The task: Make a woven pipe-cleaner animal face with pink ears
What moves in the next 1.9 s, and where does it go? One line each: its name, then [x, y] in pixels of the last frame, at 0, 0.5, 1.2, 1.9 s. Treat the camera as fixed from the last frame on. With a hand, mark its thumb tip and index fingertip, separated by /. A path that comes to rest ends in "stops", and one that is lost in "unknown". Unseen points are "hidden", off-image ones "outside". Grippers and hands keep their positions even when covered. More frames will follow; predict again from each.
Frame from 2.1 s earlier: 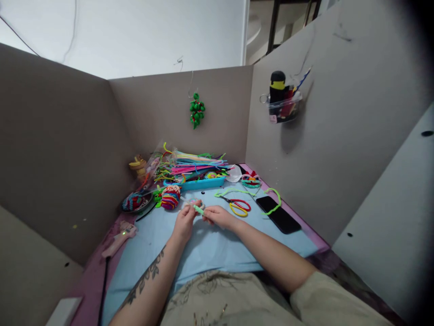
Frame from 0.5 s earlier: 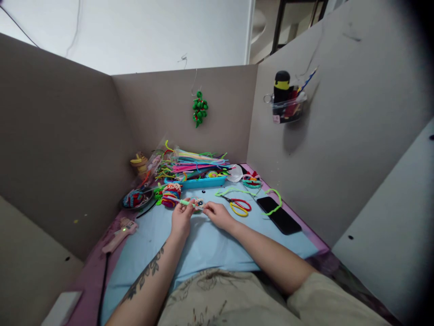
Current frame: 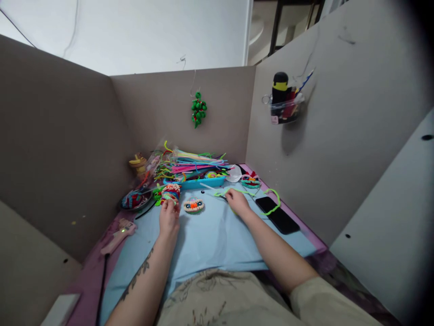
short light-green pipe-cleaner coil: [170, 202] [205, 210] [209, 204] [205, 207]
left hand: [172, 198]/[173, 198] [205, 213]/[205, 214] [190, 203]/[184, 196] [190, 204]/[190, 203]
right hand: [227, 194]/[226, 197] [207, 213]/[203, 204] [215, 200]/[213, 198] [211, 205]/[209, 204]

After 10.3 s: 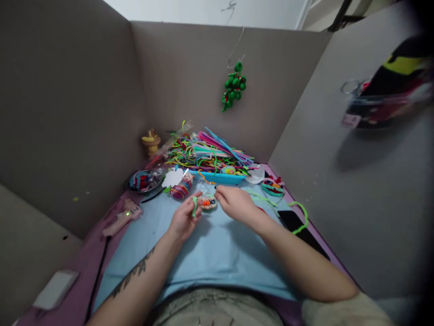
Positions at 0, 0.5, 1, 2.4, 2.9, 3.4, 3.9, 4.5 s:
short light-green pipe-cleaner coil: [195, 206] [189, 224] [189, 224] [189, 224] [189, 224] [189, 224] [189, 224] hidden
thin white stick: [227, 203] [227, 203] [227, 203] [227, 203] [227, 203] [227, 203] [232, 188] [221, 183]
long light-green pipe cleaner: [228, 157] [238, 212] hidden [209, 237] [205, 253] [210, 259] [185, 237] [159, 213]
clear bag of colorful pipe cleaners: [213, 148] [213, 148] [213, 148] [193, 139] [207, 143] [213, 144] stops
bent orange pipe cleaner: [207, 180] [207, 180] [209, 178] hidden hidden [215, 158] stops
left hand: [198, 197]/[201, 191] [195, 218]/[196, 209] [183, 208]/[183, 210] [185, 212]/[186, 216] [173, 208]/[173, 208] [167, 219]/[176, 214] unknown
right hand: [217, 191]/[217, 194] [209, 211]/[205, 213] [203, 186]/[205, 177] [177, 135]/[178, 137] [212, 151]/[210, 141] [227, 206]/[230, 202] [245, 199]/[244, 199] [228, 192]/[224, 192]

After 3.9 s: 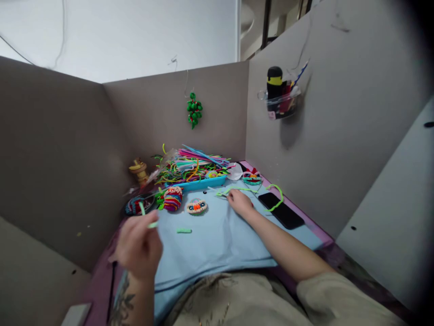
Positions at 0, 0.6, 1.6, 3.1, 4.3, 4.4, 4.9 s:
thin white stick: [216, 191] [202, 189] [195, 208] stops
long light-green pipe cleaner: [183, 243] [157, 229] [161, 229] [161, 230] [166, 231] stops
right hand: [229, 197]/[229, 198] [211, 194]/[208, 196] [206, 208]/[202, 208] [204, 211]/[201, 211] [206, 208]/[204, 208] stops

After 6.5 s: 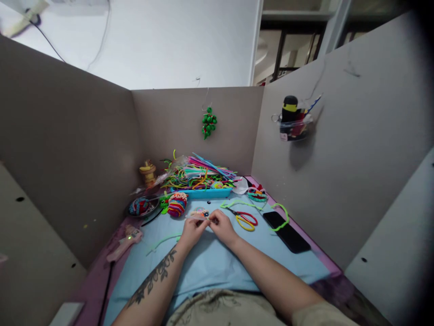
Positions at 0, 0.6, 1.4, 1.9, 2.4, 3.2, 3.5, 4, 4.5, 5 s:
long light-green pipe cleaner: [168, 238] [168, 239] [169, 238] [171, 237] [173, 235] stops
left hand: [209, 221]/[210, 223] [205, 220]/[208, 221] [206, 220]/[207, 218] [206, 220]/[207, 221] [208, 218]/[209, 221] [206, 218]/[208, 221] [207, 218]/[209, 219] [206, 218]/[206, 215] [207, 219]/[208, 218] [208, 220]/[209, 219]

